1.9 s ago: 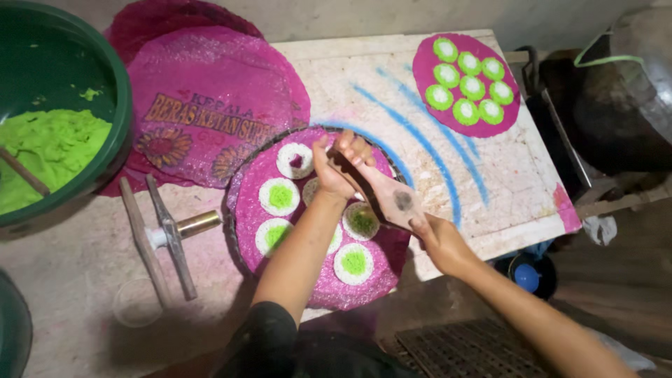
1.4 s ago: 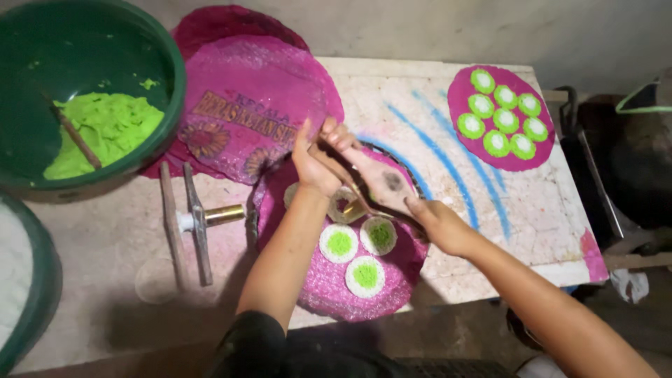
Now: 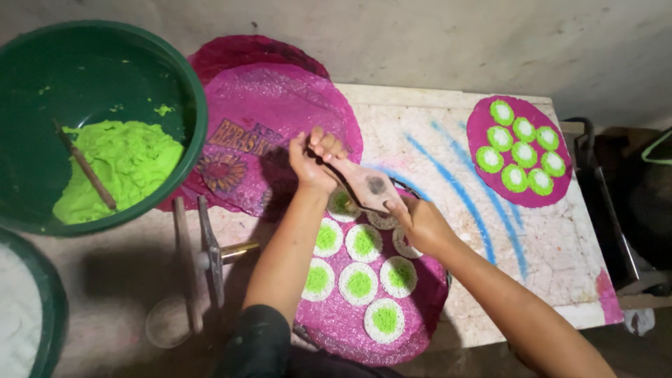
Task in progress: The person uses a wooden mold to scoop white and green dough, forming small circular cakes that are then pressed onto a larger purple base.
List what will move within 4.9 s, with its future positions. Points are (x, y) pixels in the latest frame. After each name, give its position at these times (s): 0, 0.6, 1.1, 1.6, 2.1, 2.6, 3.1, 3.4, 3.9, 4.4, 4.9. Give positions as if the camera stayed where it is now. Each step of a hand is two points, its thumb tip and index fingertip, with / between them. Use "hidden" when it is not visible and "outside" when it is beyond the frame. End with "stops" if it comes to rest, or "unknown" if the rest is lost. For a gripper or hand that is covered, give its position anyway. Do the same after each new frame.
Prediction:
small wooden dough press with brass nozzle: (371, 187) (407, 190) (405, 195) (440, 219) (442, 223) (443, 224) (444, 182) (298, 145) (277, 141) stops
pink mat carrying white cakes with green centers: (362, 273) (362, 273) (362, 273) (362, 273) (362, 273) (362, 273) (362, 273) (362, 273) (362, 273) (353, 273) (356, 289)
left hand: (300, 131)/(311, 144) (348, 136)/(353, 146) (345, 140)/(352, 151) (383, 157)/(387, 169) (389, 158)/(391, 171) (391, 183)/(404, 204) (306, 270)/(303, 236) (272, 297)/(275, 272) (272, 264)/(264, 242) (277, 243)/(265, 228) (283, 245)/(276, 237)
right hand: (389, 206)/(392, 206) (429, 204)/(432, 222) (419, 214)/(426, 221) (457, 236)/(459, 249) (455, 240)/(460, 252) (460, 246)/(451, 257) (440, 215)/(437, 219) (322, 156)/(329, 148) (395, 188)/(400, 169) (416, 275)/(425, 274) (417, 279)/(427, 274)

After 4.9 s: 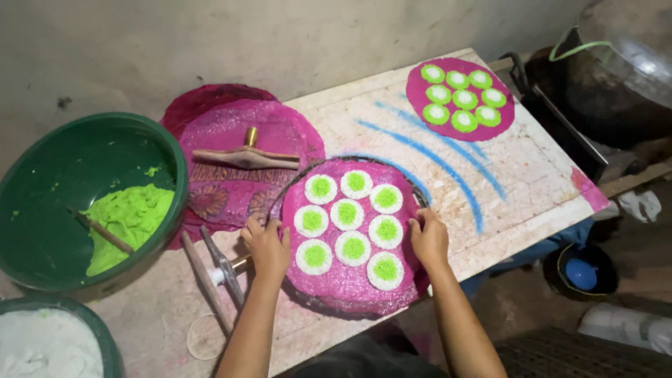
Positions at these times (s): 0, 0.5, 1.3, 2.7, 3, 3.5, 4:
large wooden dough press with white plunger: (218, 275) (218, 275) (218, 275) (235, 260) (234, 256) (285, 235) (457, 173)
pink mat carrying white cakes with green centers: (350, 231) (398, 199) (508, 130) (492, 141) stops
thin white ring mold: (208, 337) (208, 337) (208, 337) (208, 337) (208, 337) (208, 337) (225, 312)
left hand: (288, 231)/(280, 226) (330, 174)/(324, 173) (447, 132)/(442, 120) (260, 276)/(219, 271) (252, 262)/(198, 252) (299, 273)/(248, 266) (204, 317)/(205, 320)
right hand: (413, 219)/(420, 213) (440, 172)/(438, 173) (570, 134)/(573, 128) (348, 235)/(343, 213) (292, 286)/(280, 261) (310, 269)/(300, 224) (429, 212)/(434, 209)

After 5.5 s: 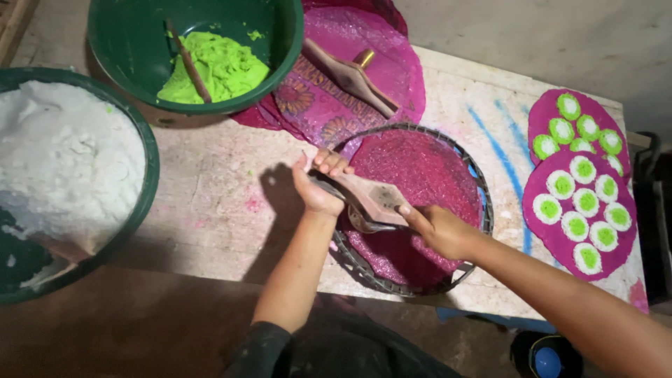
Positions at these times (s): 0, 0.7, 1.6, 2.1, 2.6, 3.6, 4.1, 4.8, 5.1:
large wooden dough press with white plunger: (376, 201) (372, 199) (483, 223) (468, 229) outside outside outside outside outside
thin white ring mold: (363, 217) (363, 217) (366, 209) (371, 178) (371, 178) (371, 178) hidden hidden hidden
wooden spatula for white dough: (65, 250) (65, 250) (65, 250) (65, 250) (65, 250) (65, 250) outside (71, 214) (63, 231)
left hand: (301, 156)/(317, 166) (302, 148)/(314, 161) (365, 235)/(359, 182) (423, 244)/(448, 179) outside outside outside outside outside
right hand: (403, 208)/(417, 235) (398, 207)/(403, 218) (509, 253)/(477, 274) (479, 277)/(473, 268) outside (3, 193)/outside (31, 185)/(50, 185) (123, 208)/(83, 205) (116, 233)/(76, 233)

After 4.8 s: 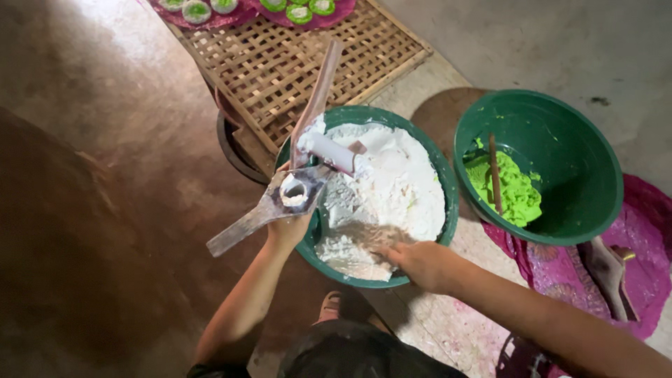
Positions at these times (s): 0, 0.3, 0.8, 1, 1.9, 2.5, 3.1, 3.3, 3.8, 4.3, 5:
large wooden dough press with white plunger: (299, 178) (298, 177) (325, 202) (346, 206) (325, 165) (343, 175) (355, 205) (346, 210) (355, 214) (349, 209) (340, 175)
wooden spatula for white dough: (373, 249) (372, 265) (418, 227) (413, 205) (389, 223) (415, 213) (404, 213) (399, 227) (395, 233) (393, 226) (401, 209)
left hand: (320, 190)/(302, 169) (319, 188)/(300, 167) (343, 208)/(334, 179) (354, 219)/(350, 184) (343, 187)/(336, 163) (358, 192)/(350, 164) (373, 220)/(371, 188) (360, 228)/(358, 200) (363, 229)/(362, 195) (357, 213)/(359, 180) (350, 186)/(343, 160)
right hand: (407, 270)/(380, 246) (406, 295)/(375, 269) (463, 252)/(439, 241) (453, 221)/(430, 205) (427, 268)/(407, 229) (431, 244)/(421, 213) (430, 233)/(408, 215) (433, 255)/(413, 235) (416, 254)/(407, 238) (410, 243)/(401, 228) (409, 230)/(401, 207)

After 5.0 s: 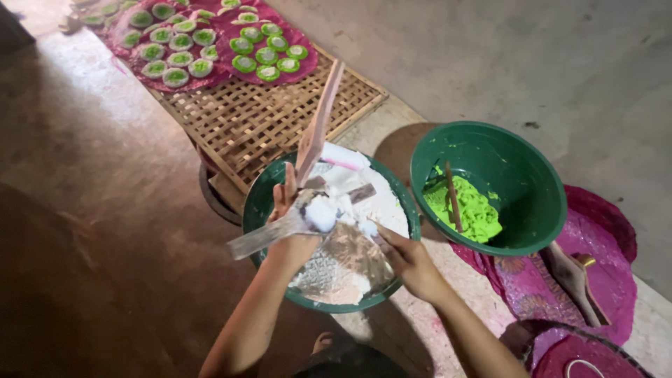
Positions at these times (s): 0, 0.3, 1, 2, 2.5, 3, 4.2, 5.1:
large wooden dough press with white plunger: (312, 205) (304, 194) (310, 214) (434, 335) outside outside outside outside
wooden spatula for white dough: (373, 231) (353, 260) (397, 231) (362, 281) (345, 305) stops
round woven tray with pink liners: (575, 357) (575, 357) (575, 357) (575, 357) (575, 357) outside outside outside
left hand: (323, 214)/(313, 191) (308, 215)/(304, 191) (306, 248)/(312, 234) (400, 339)/(413, 318) outside (561, 358)/(552, 329) outside (611, 339)/(623, 350)
right hand: (382, 250)/(373, 229) (380, 274)/(365, 250) (411, 248)/(401, 229) outside/(514, 313) outside outside outside outside

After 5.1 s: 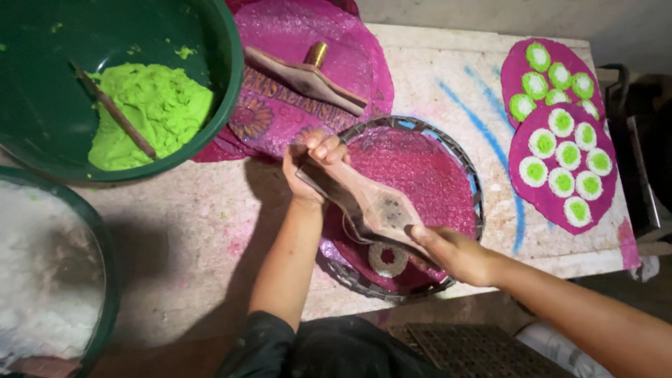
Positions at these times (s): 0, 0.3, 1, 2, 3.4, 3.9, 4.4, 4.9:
large wooden dough press with white plunger: (381, 210) (388, 217) (379, 221) (491, 217) (370, 163) (419, 163) (487, 175) (503, 181)
thin white ring mold: (360, 226) (360, 226) (360, 226) (368, 179) (358, 184) (358, 184) (362, 173) (397, 148)
left hand: (296, 147)/(308, 149) (314, 158)/(324, 159) (298, 151)/(319, 158) (364, 203)/(365, 145) (291, 100)/(304, 108) (339, 114)/(361, 112) (372, 190)/(347, 143) (398, 174)/(394, 106)
right hand: (419, 229)/(411, 248) (421, 232)/(421, 267) (409, 237)/(412, 266) (524, 257)/(472, 242) (394, 174)/(397, 185) (459, 173)/(459, 192) (522, 206)/(476, 215) (530, 209)/(485, 216)

